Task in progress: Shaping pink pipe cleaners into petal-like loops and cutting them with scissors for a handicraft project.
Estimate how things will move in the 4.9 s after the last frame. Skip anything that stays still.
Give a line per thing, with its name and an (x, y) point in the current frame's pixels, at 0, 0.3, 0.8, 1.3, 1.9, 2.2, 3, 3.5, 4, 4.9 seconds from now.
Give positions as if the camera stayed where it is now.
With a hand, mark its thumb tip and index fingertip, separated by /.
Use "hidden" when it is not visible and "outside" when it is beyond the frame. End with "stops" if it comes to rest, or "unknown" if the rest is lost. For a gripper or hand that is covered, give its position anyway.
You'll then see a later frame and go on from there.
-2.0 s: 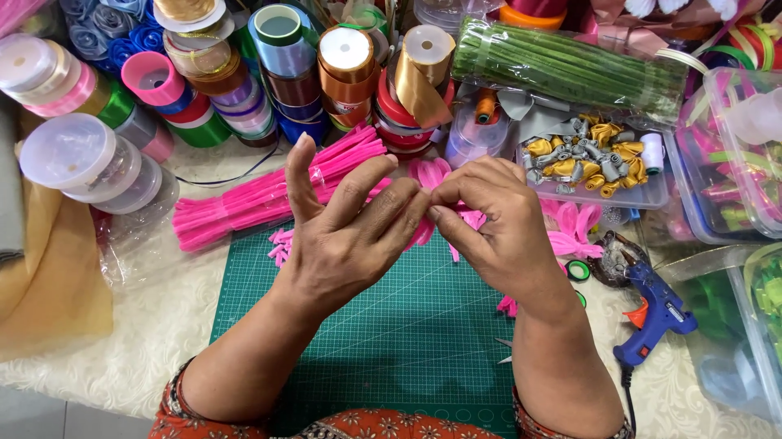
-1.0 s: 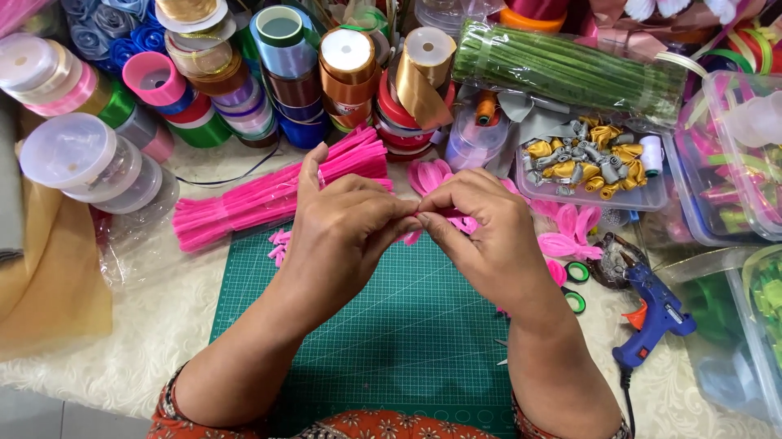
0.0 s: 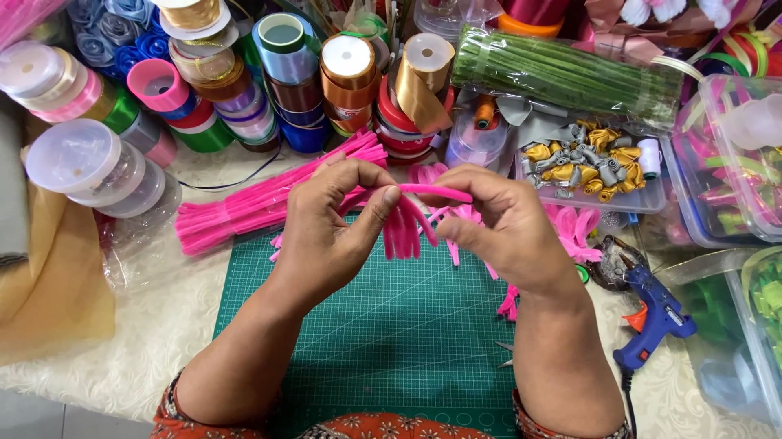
hot pink pipe cleaner petal: (404, 219) (411, 228) (408, 227) (404, 209) (386, 190) (391, 180) (404, 196) (389, 188) (388, 182) (414, 177)
left hand: (399, 189)/(396, 196) (409, 197)/(406, 202) (403, 187)/(404, 196) (391, 173)/(391, 178) (375, 158)/(375, 164) (407, 177)/(409, 172) (428, 196)/(414, 215) (424, 182)/(415, 202) (388, 168)/(404, 196) (415, 192)/(391, 146)
right hand: (436, 226)/(419, 193) (422, 208)/(414, 205) (415, 205)/(410, 209) (412, 206)/(417, 196) (383, 211)/(395, 191) (408, 195)/(411, 181) (436, 179)/(442, 173) (415, 193)/(418, 188) (406, 202)/(414, 191) (435, 195)/(444, 182)

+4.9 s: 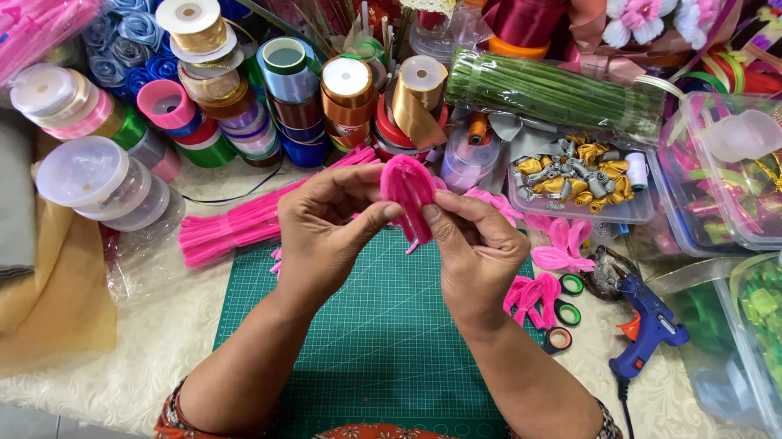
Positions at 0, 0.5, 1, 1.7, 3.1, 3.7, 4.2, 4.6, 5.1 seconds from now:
hot pink pipe cleaner petal: (408, 191) (393, 196) (390, 193) (386, 187) (373, 197) (375, 212) (381, 217) (379, 225) (383, 230)
left hand: (409, 205)/(386, 163) (417, 217)/(403, 176) (411, 210)/(405, 187) (411, 200)/(403, 182) (404, 205)/(399, 178) (406, 211)/(397, 193) (404, 219)/(411, 223) (409, 228)/(413, 232) (401, 234)/(412, 239)
right hand: (429, 208)/(438, 196) (409, 216)/(418, 205) (407, 210)/(414, 201) (404, 211)/(406, 201) (398, 207)/(401, 206) (405, 213)/(403, 213) (413, 213)/(408, 219) (408, 222)/(403, 226) (407, 224)/(404, 232)

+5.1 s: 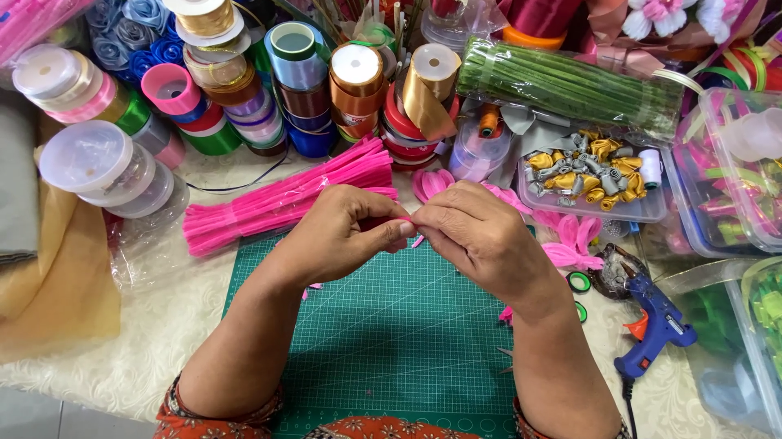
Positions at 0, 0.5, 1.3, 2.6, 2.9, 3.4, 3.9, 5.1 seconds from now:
hot pink pipe cleaner petal: (391, 223) (402, 213) (415, 179) (424, 181) (420, 179) (416, 184) (420, 184) (428, 201)
left hand: (408, 228)/(419, 232) (411, 216)/(420, 223) (396, 184)/(399, 188) (409, 187)/(408, 196) (401, 183)/(402, 191) (406, 184)/(424, 193) (413, 184)/(427, 190) (414, 194)/(427, 200)
right hand: (416, 217)/(413, 225) (418, 207)/(411, 207) (435, 180)/(435, 178) (445, 177)/(448, 176) (431, 193)/(432, 198) (416, 215)/(412, 222) (436, 200)/(421, 218) (432, 209)/(430, 194)

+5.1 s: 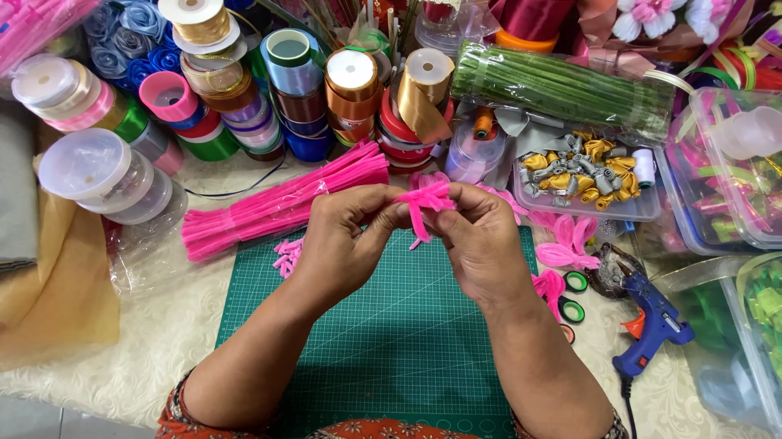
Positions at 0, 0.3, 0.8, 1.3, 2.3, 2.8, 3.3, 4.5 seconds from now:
hot pink pipe cleaner petal: (424, 202) (421, 190) (418, 205) (423, 249) (421, 227) (433, 193) (434, 196) (428, 211)
left hand: (410, 196)/(423, 202) (404, 186)/(414, 193) (402, 204)/(414, 222) (413, 249)/(405, 264) (415, 231)/(418, 253) (435, 229)/(436, 207) (421, 211)/(423, 206) (416, 227)/(418, 234)
right hand: (427, 211)/(426, 195) (418, 216)/(417, 218) (418, 226)/(419, 241) (426, 238)/(426, 251) (412, 238)/(406, 234) (432, 199)/(439, 216) (423, 211)/(427, 211) (408, 221)/(418, 219)

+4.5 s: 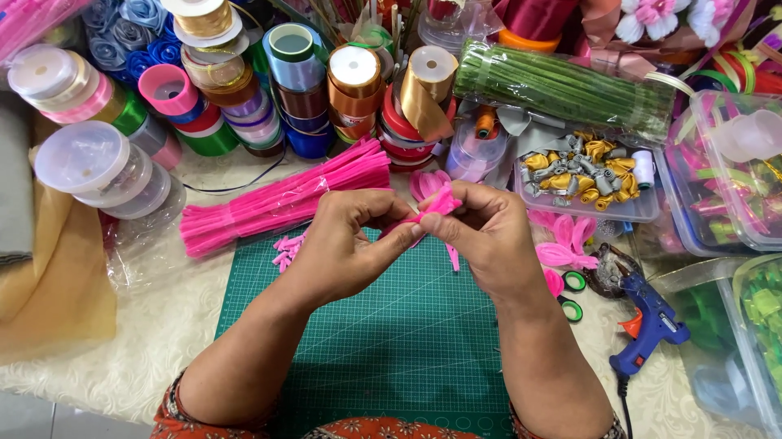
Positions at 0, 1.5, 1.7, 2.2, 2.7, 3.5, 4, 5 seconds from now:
hot pink pipe cleaner petal: (431, 209) (402, 176) (421, 189) (430, 191) (434, 195) (437, 201) (438, 203) (425, 202)
left hand: (420, 224)/(422, 231) (414, 195)/(414, 189) (424, 210)/(430, 202) (424, 208)/(432, 207) (438, 216)/(445, 218) (432, 219)/(437, 231) (429, 221)/(437, 226) (419, 214)/(426, 220)
right hand: (412, 218)/(421, 217) (434, 214)/(431, 198) (423, 198)/(425, 198) (431, 191)/(441, 204) (429, 190)/(438, 189) (435, 183)/(442, 189) (417, 194)/(435, 213) (426, 183)/(436, 192)

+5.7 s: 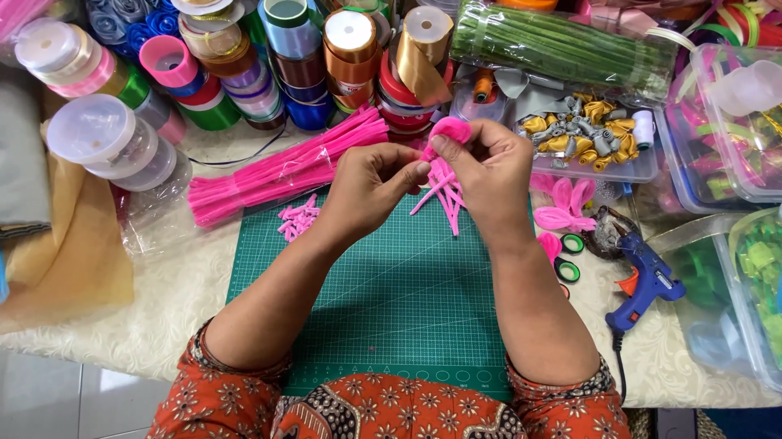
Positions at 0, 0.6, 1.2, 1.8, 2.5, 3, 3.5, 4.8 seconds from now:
hot pink pipe cleaner petal: (447, 138) (441, 138) (442, 141) (447, 126) (604, 237) (537, 252) (596, 274) (539, 254)
hot pink pipe cleaner petal: hidden hidden hidden hidden (522, 256) (522, 256) (576, 275) (527, 264)
left hand: (427, 165)/(431, 163) (419, 164)/(423, 172) (418, 164)/(422, 176) (423, 162)/(430, 171) (394, 171)/(371, 139) (332, 169)/(290, 133) (327, 164)/(284, 129) (291, 110)/(264, 85)
right hand: (427, 131)/(436, 140) (412, 137)/(427, 148) (431, 128)/(442, 136) (437, 119)/(449, 135) (606, 233)/(610, 224) (532, 260)/(542, 237) (599, 271)/(603, 260) (527, 260)/(537, 249)

